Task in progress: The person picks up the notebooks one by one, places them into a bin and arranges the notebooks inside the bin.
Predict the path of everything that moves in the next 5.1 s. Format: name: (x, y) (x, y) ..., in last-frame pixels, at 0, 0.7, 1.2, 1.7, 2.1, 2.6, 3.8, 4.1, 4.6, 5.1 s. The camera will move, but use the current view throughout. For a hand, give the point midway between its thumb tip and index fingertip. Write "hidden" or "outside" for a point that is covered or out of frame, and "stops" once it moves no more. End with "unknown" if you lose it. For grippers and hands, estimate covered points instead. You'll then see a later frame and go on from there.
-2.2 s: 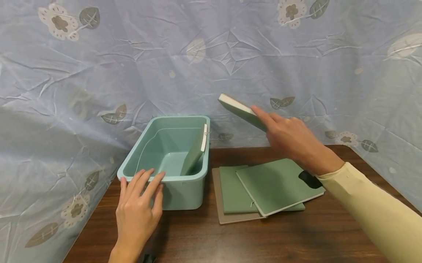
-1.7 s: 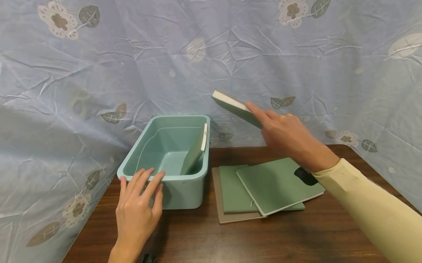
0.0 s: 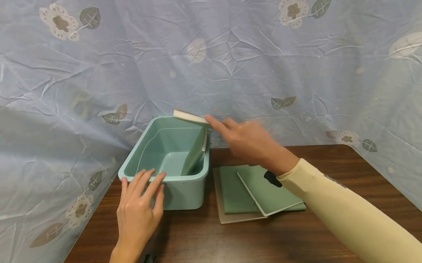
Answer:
small green hardcover notebook: (200, 120) (200, 128) (211, 130) (211, 131) (208, 133) (188, 157) stops
right hand: (213, 126) (208, 135) (208, 140) (207, 143) (206, 145) (203, 142) (214, 154) (220, 163) (225, 173) (231, 186)

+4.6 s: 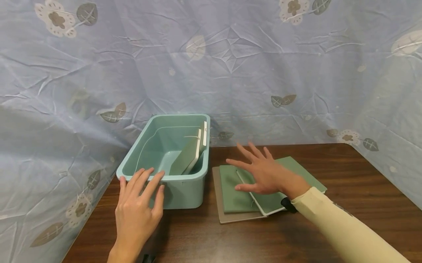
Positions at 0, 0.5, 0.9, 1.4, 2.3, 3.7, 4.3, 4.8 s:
right hand: (225, 173) (231, 185) (233, 187) unknown

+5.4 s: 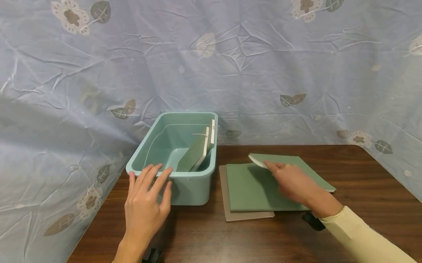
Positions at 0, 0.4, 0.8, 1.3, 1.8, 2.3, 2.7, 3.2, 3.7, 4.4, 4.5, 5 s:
green softcover notebook: (294, 164) (275, 150) (284, 144) (288, 146) (280, 137) (269, 128) (262, 121) (253, 114) (244, 109) (224, 103) (220, 101) (206, 115)
right hand: (264, 168) (274, 155) (281, 142) (281, 129) (275, 120) (266, 111) (262, 106) (255, 99) (249, 93) (233, 93) (230, 93) (213, 110)

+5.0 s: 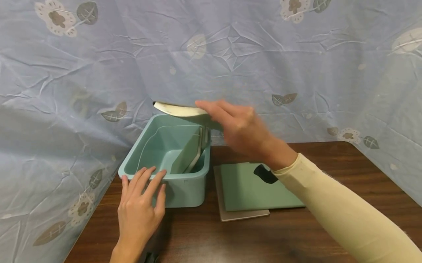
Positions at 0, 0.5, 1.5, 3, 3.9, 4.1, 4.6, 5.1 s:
green softcover notebook: (197, 117) (205, 131) (206, 132) (179, 155) stops
right hand: (204, 111) (209, 139) (210, 144) (213, 151) (222, 167) (223, 170) unknown

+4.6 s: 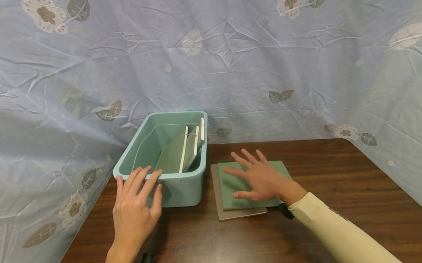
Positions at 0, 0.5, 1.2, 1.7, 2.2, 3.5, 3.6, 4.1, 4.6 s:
large green notebook: (235, 185) (235, 185) (235, 185) (235, 185) (235, 185) (262, 175) (262, 175) (263, 170) (268, 160)

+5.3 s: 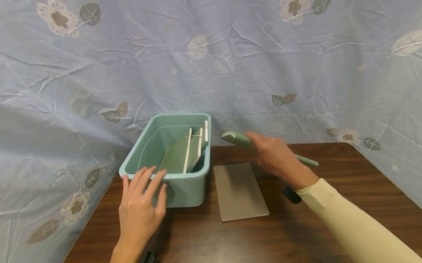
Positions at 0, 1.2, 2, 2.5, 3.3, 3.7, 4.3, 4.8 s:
large green notebook: (251, 142) (245, 124) (236, 120) (227, 126) (222, 128) (216, 129) (176, 152) (176, 152)
right hand: (245, 142) (236, 119) (227, 117) (213, 122) (198, 141) (196, 149) (199, 149) (207, 144)

